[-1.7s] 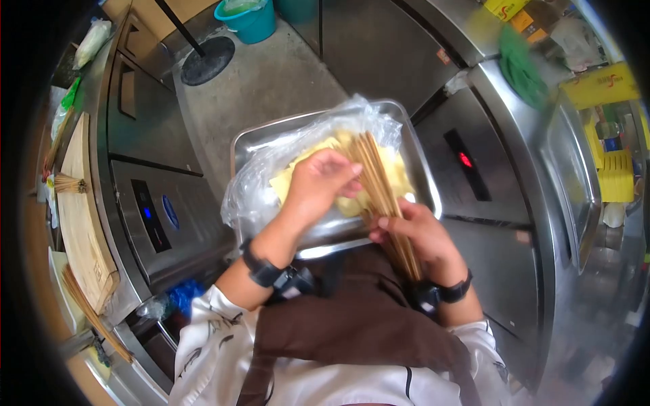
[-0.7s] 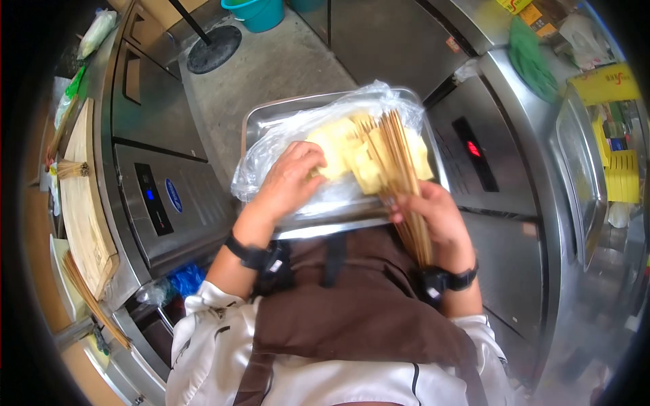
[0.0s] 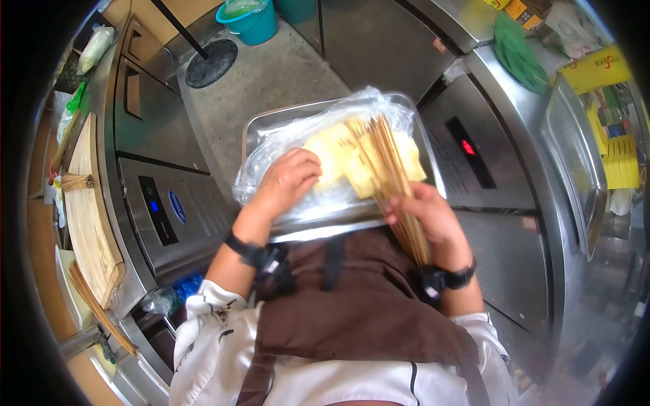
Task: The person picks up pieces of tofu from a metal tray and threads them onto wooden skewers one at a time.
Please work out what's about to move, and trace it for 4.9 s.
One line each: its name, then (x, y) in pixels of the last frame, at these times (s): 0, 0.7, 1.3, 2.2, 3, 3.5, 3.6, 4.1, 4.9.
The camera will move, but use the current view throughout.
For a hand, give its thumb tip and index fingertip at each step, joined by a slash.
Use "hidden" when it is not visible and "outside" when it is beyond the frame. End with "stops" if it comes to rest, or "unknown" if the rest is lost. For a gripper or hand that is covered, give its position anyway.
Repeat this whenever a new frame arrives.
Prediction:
pale yellow tofu slice: hidden hidden (308, 139) (337, 129) (349, 151) (349, 152) (349, 152) (361, 166) (364, 176)
left hand: (313, 181)/(318, 174) (319, 177)/(323, 169) (299, 137)/(305, 133) (335, 131)/(336, 118) (341, 148)/(340, 134) (338, 145)/(333, 131) (339, 143)/(336, 131) (357, 169)/(345, 146) (360, 163)/(362, 157)
right hand: (394, 200)/(388, 198) (396, 202)/(389, 198) (395, 205)/(389, 202) (389, 209)/(388, 198) (389, 210)/(387, 197) (389, 208)/(388, 196) (389, 208)/(388, 196) (390, 208)/(388, 196) (387, 217)/(386, 201)

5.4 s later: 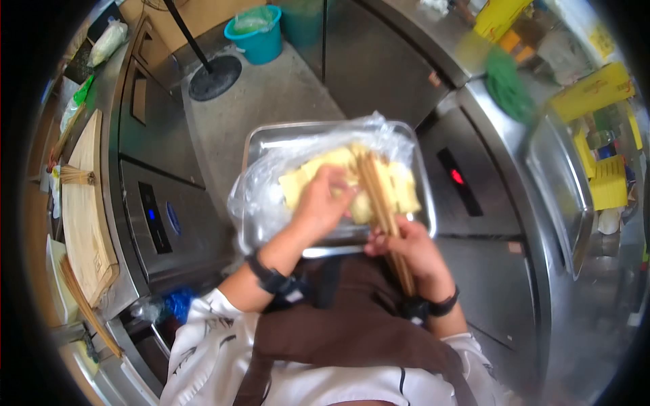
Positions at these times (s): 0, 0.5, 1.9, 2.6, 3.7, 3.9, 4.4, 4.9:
left hand: (350, 189)/(344, 177) (313, 199)/(320, 191) (315, 194)/(318, 188) (315, 196)/(325, 188) (325, 190)/(327, 184) (324, 190)/(325, 184) (318, 192)/(322, 187) (314, 200)/(318, 194)

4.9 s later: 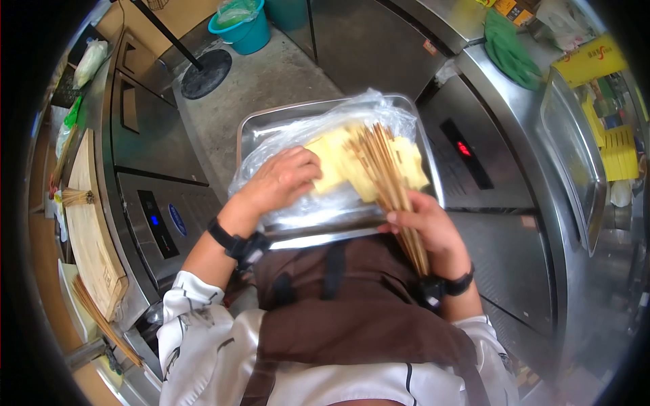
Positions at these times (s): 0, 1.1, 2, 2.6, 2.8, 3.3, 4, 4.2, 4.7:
pale yellow tofu slice: hidden (302, 136) (322, 137) (333, 154) (335, 157) (347, 172) (349, 170) (349, 174) (366, 189)
left hand: (312, 186)/(315, 180) (287, 130)/(286, 126) (317, 136)/(314, 126) (331, 159)/(323, 139) (332, 154)/(320, 130) (343, 169)/(338, 148) (346, 172)/(330, 147) (354, 185)/(333, 150) (372, 201)/(366, 173)

